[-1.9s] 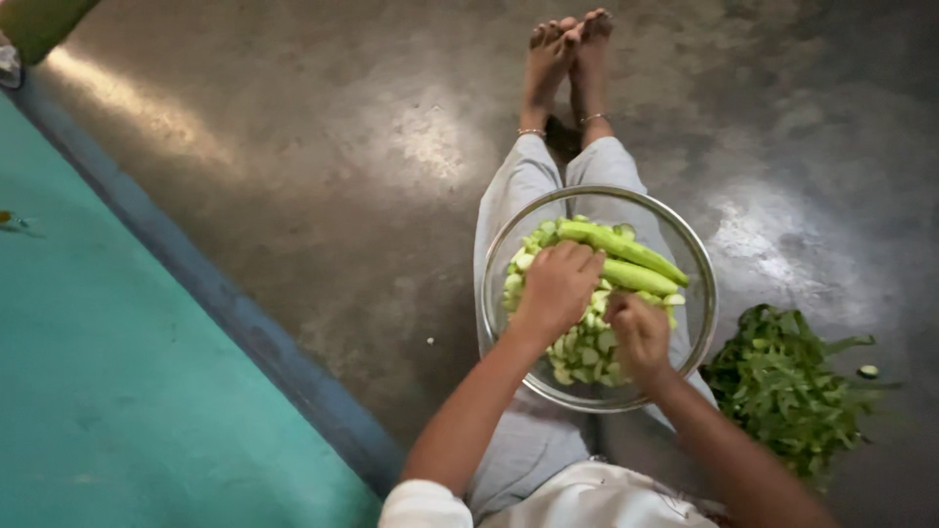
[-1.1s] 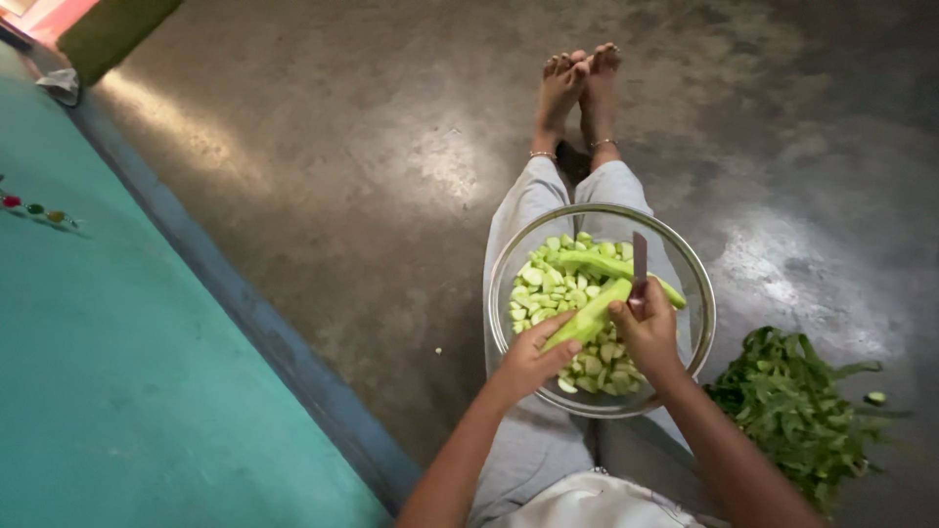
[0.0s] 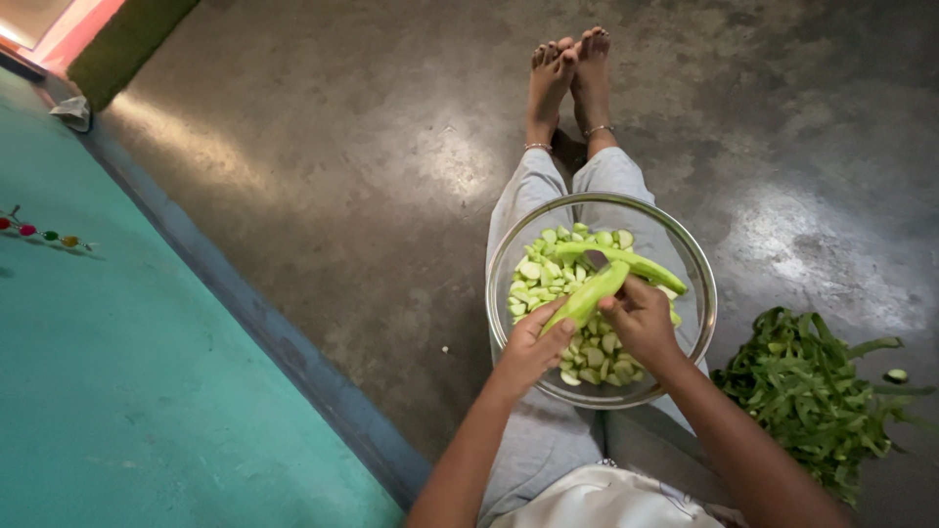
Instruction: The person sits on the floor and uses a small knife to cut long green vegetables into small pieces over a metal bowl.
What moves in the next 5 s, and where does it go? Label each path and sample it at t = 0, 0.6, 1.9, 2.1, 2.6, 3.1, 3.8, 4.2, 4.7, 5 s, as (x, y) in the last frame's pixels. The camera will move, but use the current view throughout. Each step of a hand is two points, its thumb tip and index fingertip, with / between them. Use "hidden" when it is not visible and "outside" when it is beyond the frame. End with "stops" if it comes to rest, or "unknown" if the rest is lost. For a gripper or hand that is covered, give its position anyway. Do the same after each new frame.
small knife with pink handle: (603, 267) (592, 270) (553, 302) (553, 311) (564, 340) (635, 344) hidden hidden (610, 290) (604, 292)
peeled long green gourd: (585, 299) (588, 293) (568, 285) (569, 284) (550, 262) (597, 320) (579, 320) stops
peeled green gourd half: hidden hidden hidden hidden hidden (569, 273) (561, 291) stops
left hand: (571, 321)/(581, 299) (587, 323)/(583, 288) (507, 275)/(571, 253) (508, 274)/(573, 254) (562, 264)/(544, 231) (579, 301)/(558, 254) (591, 342)/(596, 301) (589, 339)/(591, 303) (586, 334)/(581, 302) (584, 337)/(587, 310)
right hand: (599, 302)/(600, 287) (593, 299)/(594, 287) (559, 358)/(573, 310) (559, 357)/(573, 327) (563, 360)/(585, 350) (621, 291)/(616, 288) (610, 313)/(604, 309) (620, 310)/(605, 314) (613, 309)/(604, 330) (607, 321)/(595, 327)

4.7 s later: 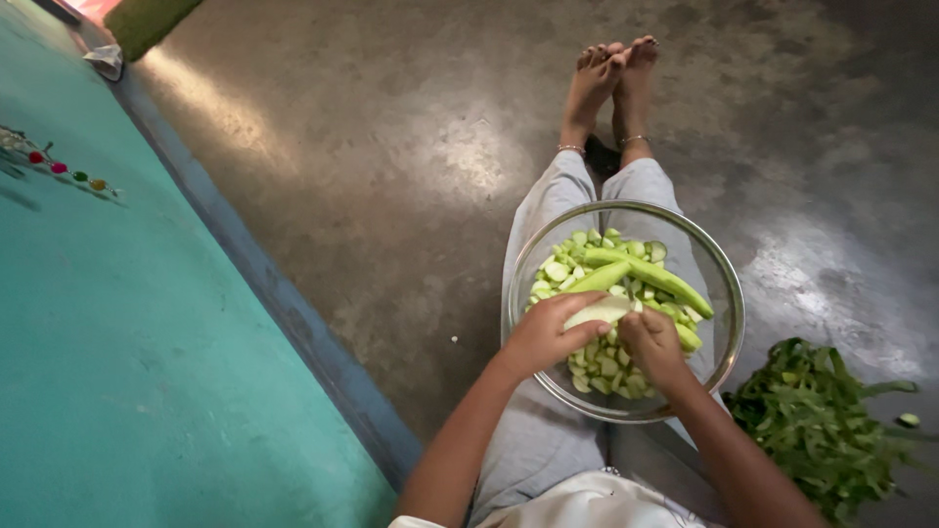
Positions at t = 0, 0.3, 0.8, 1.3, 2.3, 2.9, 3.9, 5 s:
left hand: (606, 332)/(604, 300) (603, 335)/(608, 309) (604, 334)/(612, 313) (605, 327)/(606, 313) (585, 327)/(580, 308) (597, 322)/(590, 306) (593, 330)/(590, 310) (600, 335)/(606, 315)

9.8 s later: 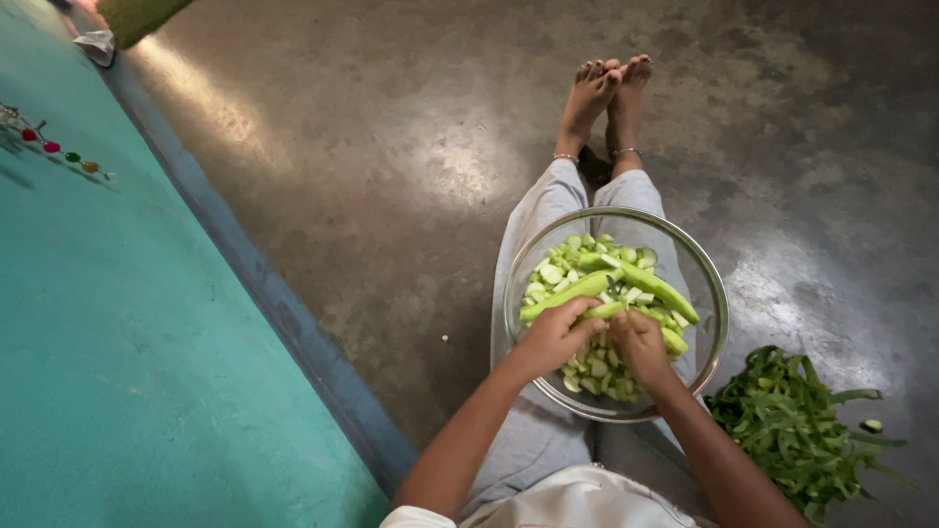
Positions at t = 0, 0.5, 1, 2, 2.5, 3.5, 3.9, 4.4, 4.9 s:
small knife with pink handle: (615, 295) (615, 296) (609, 294) (613, 288) (617, 287) (606, 291) (588, 308) (593, 297) (585, 302)
left hand: (602, 323)/(604, 310) (604, 318)/(602, 301) (604, 316)/(601, 300) (598, 317)/(603, 301) (597, 319)/(605, 299) (595, 318)/(602, 308) (594, 318)/(604, 317) (586, 315)/(600, 311) (604, 316)/(597, 328)
right hand: (618, 316)/(613, 336) (619, 314)/(616, 340) (619, 310)/(615, 337) (612, 314)/(613, 333) (610, 314)/(612, 321) (597, 319)/(611, 326) (593, 321)/(609, 330) (593, 323)/(617, 325) (600, 322)/(618, 328)

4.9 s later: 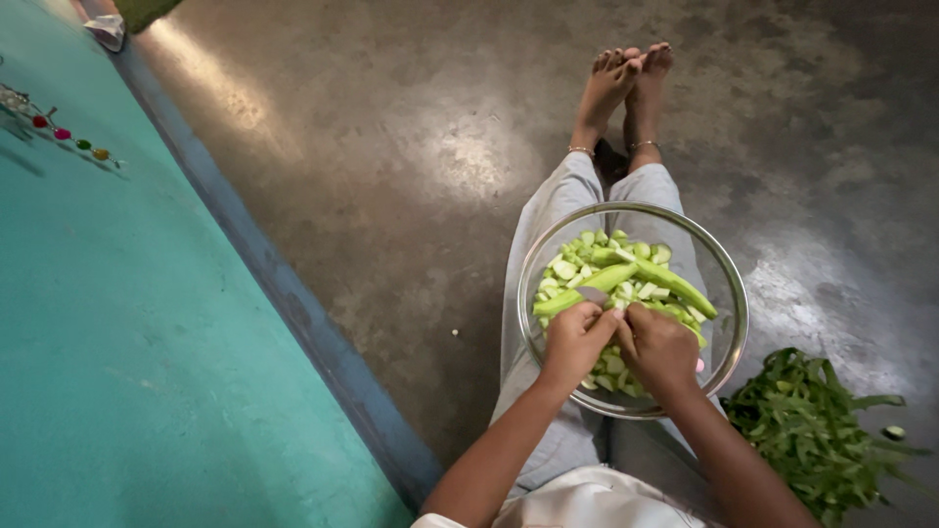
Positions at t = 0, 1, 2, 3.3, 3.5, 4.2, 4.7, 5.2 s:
small knife with pink handle: (599, 298) (664, 302) (647, 283) (626, 291) (617, 295) (618, 290) (617, 291) (604, 303)
peeled green gourd half: (584, 289) (610, 279) (617, 306) (603, 311) (599, 308) (602, 311) stops
left hand: (619, 313)/(611, 325) (598, 295)/(596, 282) (597, 326)/(619, 293) (590, 330)/(611, 300) (593, 326)/(604, 297) (588, 334)/(603, 297) stops
right hand: (615, 319)/(632, 325) (692, 288)/(641, 303) (649, 303)/(634, 323) (631, 307)/(624, 330) (620, 314)/(619, 338) (618, 314)/(616, 320) (612, 316)/(611, 325) (607, 319)/(615, 341)

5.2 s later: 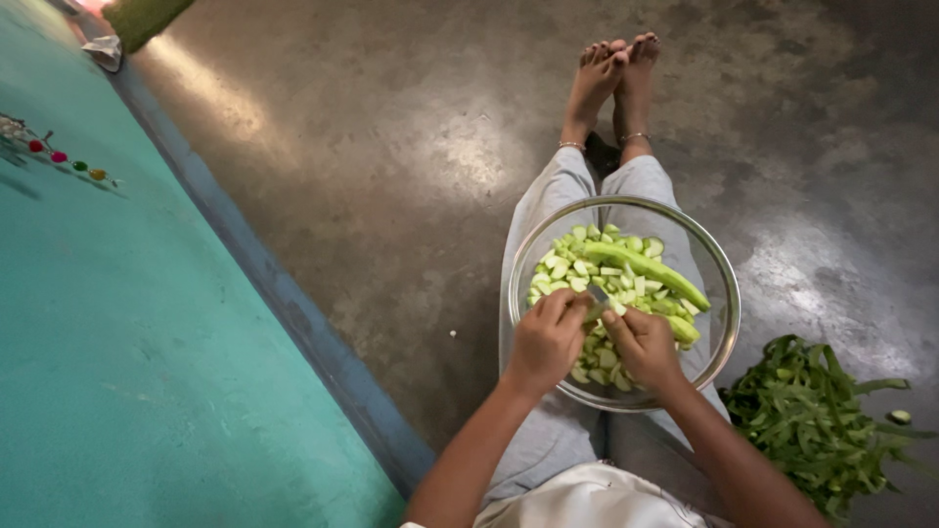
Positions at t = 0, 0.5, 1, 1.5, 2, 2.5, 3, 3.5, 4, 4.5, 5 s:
small knife with pink handle: (602, 298) (592, 307) (587, 307) (600, 289) (597, 290) (600, 296) (585, 308) (598, 286) (604, 297) (592, 309) (610, 290)
peeled green gourd half: (591, 312) (584, 314) (583, 315) (594, 312) (588, 317) (585, 310) (581, 316) (592, 312) (588, 313) (588, 318) (614, 311)
right hand: (605, 315)/(615, 337) (598, 324)/(613, 341) (598, 321)/(605, 333) (599, 319)/(612, 326) (598, 320)/(610, 325) (605, 317)/(612, 329) (597, 322)/(603, 323) (596, 322)/(614, 313) (602, 317)/(615, 327) (598, 324)/(610, 331) (601, 324)/(613, 314)

